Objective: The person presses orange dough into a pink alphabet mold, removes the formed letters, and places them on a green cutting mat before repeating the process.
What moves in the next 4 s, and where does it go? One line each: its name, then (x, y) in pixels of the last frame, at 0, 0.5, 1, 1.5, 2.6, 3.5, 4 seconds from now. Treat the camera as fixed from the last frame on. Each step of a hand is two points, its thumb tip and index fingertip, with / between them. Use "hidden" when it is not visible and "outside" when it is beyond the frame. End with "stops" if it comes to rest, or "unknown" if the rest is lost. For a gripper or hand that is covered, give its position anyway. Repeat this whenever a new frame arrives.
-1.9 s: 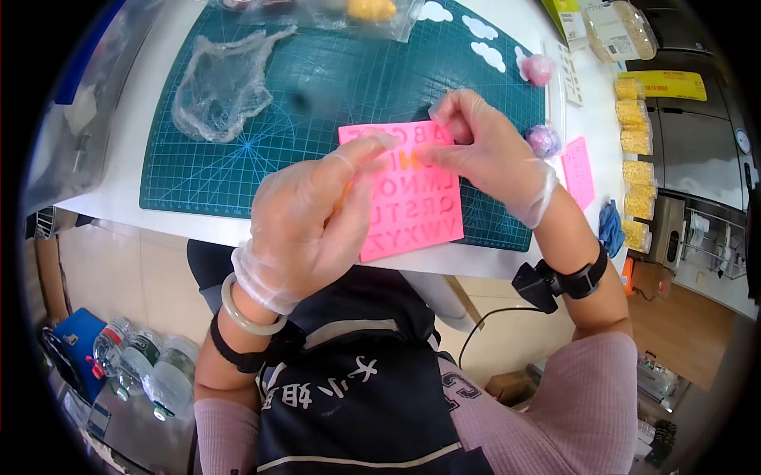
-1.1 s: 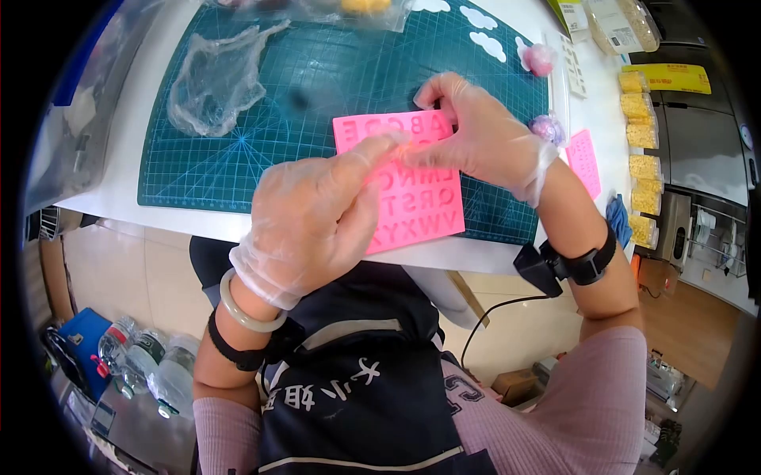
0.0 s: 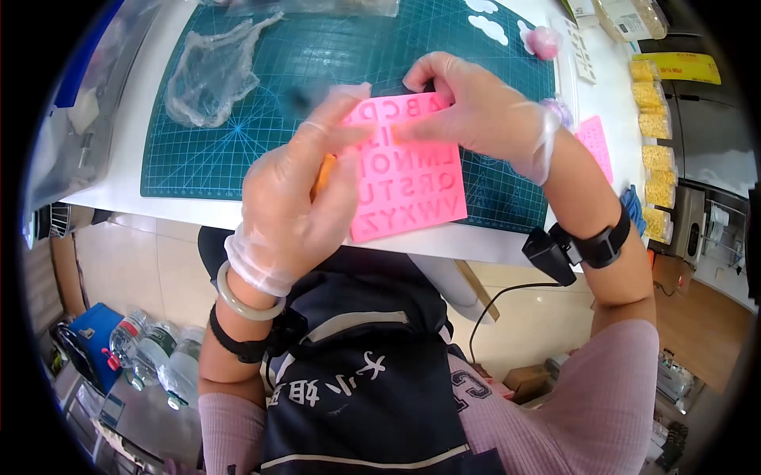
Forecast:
pink alphabet mold: (403, 166) (389, 168) (379, 168) (370, 167) (400, 182) (348, 179) (345, 190)
orange dough letter H: (400, 134) (395, 134) (399, 134) (403, 136) (401, 138) (366, 112) (384, 117)
orange dough scrap: hidden hidden hidden hidden (447, 72) (448, 96) (448, 119)
left hand: (344, 153)/(358, 92) (329, 151)/(338, 97) (326, 153)/(339, 105) (327, 155)/(334, 97) (311, 151)/(325, 114) (324, 139)/(339, 99) (331, 146)/(357, 117)
right hand: (396, 138)/(416, 90) (395, 126)/(411, 89) (397, 133)/(408, 94) (401, 118)/(411, 91) (447, 92)/(450, 62) (391, 145)/(416, 82) (379, 131)/(368, 97)

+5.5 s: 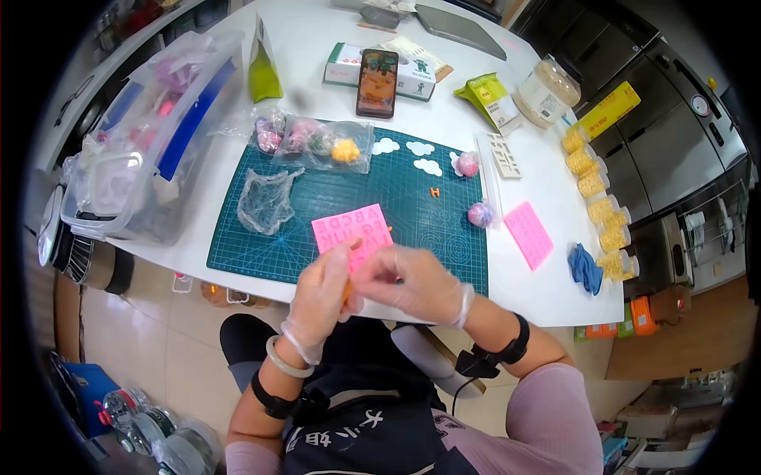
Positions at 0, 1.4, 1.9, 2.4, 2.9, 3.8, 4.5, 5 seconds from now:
large orange dough lump: (348, 289) (393, 316) (362, 316) (367, 324) (353, 314) (354, 312) (356, 341) hidden
left hand: (342, 247)/(360, 241) (382, 301)/(390, 329) (351, 285)/(379, 306) (343, 305)/(372, 320) (342, 300)/(372, 313) (345, 302)/(366, 309) (344, 325)/(356, 349) (348, 333)/(350, 355)
right hand: (362, 283)/(365, 277) (379, 321)/(383, 307) (376, 304)/(368, 296) (350, 325)/(346, 312) (356, 316)/(340, 302) (346, 317)/(344, 297) (346, 351)/(346, 328) (352, 327)/(354, 317)

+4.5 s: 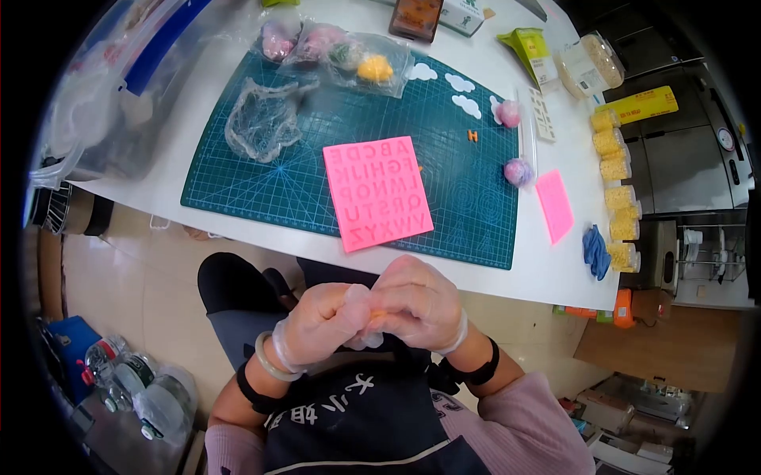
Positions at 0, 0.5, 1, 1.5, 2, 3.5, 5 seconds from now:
pink alphabet mold: (377, 192) (377, 192) (377, 192) (383, 196) (373, 198) (393, 197) (380, 193)
small orange dough piece: hidden (397, 296) (444, 204) hidden hidden hidden hidden
left hand: (364, 294)/(373, 323) (369, 306)/(368, 333) (301, 239)/(320, 216) (339, 172)/(351, 155) (335, 181)/(350, 170) (289, 159)/(288, 189) (290, 164)/(306, 175)
right hand: (362, 326)/(367, 300) (371, 296)/(376, 284) (448, 209)/(437, 183) (408, 156)/(402, 143) (389, 153)/(391, 149) (315, 187)/(322, 183) (376, 142)/(394, 143)

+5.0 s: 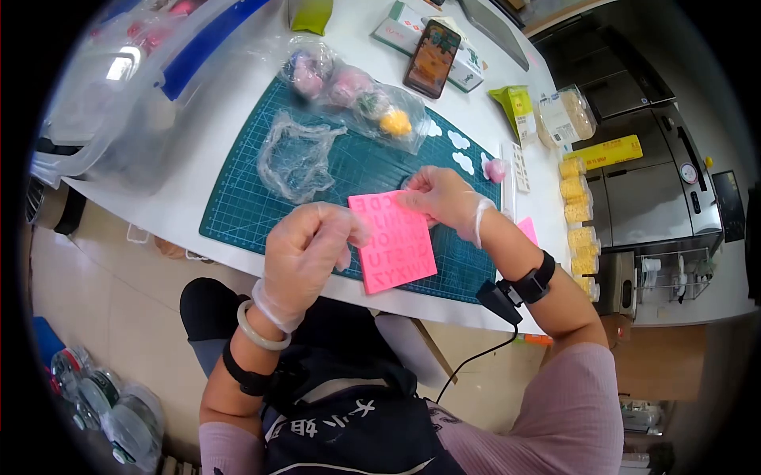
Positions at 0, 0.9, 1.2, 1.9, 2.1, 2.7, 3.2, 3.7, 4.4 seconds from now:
left hand: (342, 216)/(354, 227) (346, 213)/(360, 211) (349, 218)/(366, 213) (353, 224)/(368, 217) (350, 221)/(368, 214) (381, 216)/(402, 209) (389, 220)/(399, 220) (398, 224)/(403, 218) (377, 207)/(394, 197)

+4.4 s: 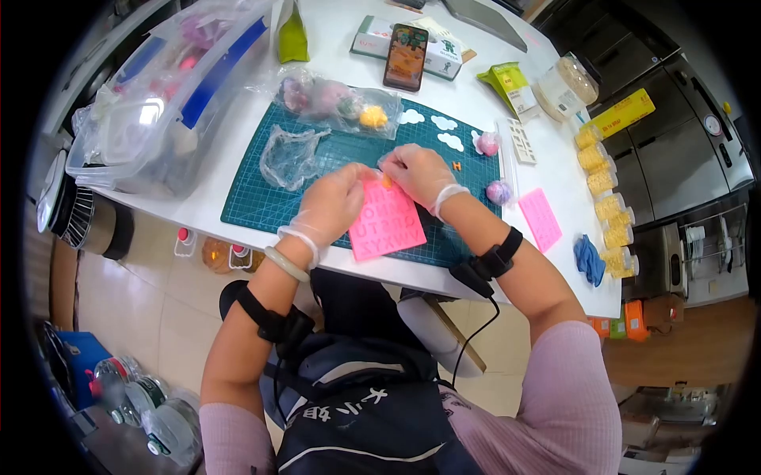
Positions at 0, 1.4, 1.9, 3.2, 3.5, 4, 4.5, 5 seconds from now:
pink alphabet mold: (383, 217) (384, 217) (381, 217) (383, 218) (383, 219) (379, 225) (365, 224) (378, 231)
left hand: (356, 184)/(372, 175) (359, 180)/(373, 162) (347, 170)/(362, 156) (354, 175)/(366, 165) (353, 175)/(366, 163) (361, 180)/(378, 157) (365, 185)/(375, 158) (373, 196)/(392, 166)
right hand: (387, 166)/(389, 166) (390, 166)/(393, 168) (380, 179)/(390, 176) (383, 174)/(386, 172) (382, 182)/(384, 177) (379, 182)/(380, 164) (370, 186)/(373, 175) (385, 176)/(386, 173)

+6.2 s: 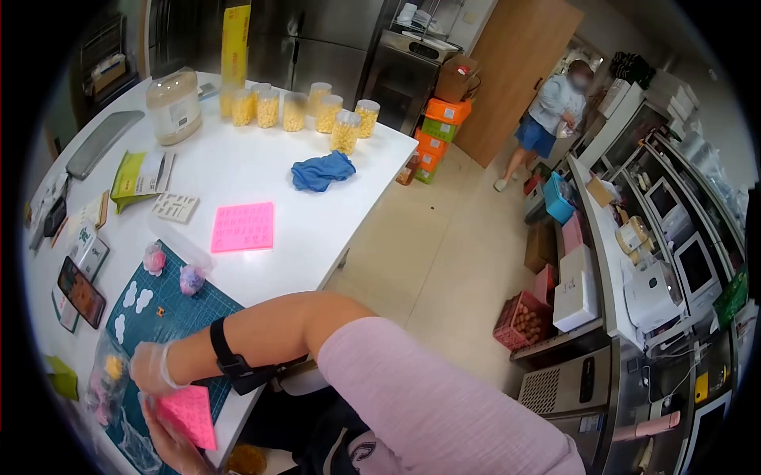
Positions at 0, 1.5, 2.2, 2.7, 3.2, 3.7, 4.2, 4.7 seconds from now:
left hand: (159, 413)/(141, 394) (152, 421)/(135, 405) stops
right hand: (156, 387)/(159, 380) (149, 363)/(148, 356) (157, 398)/(158, 380) stops

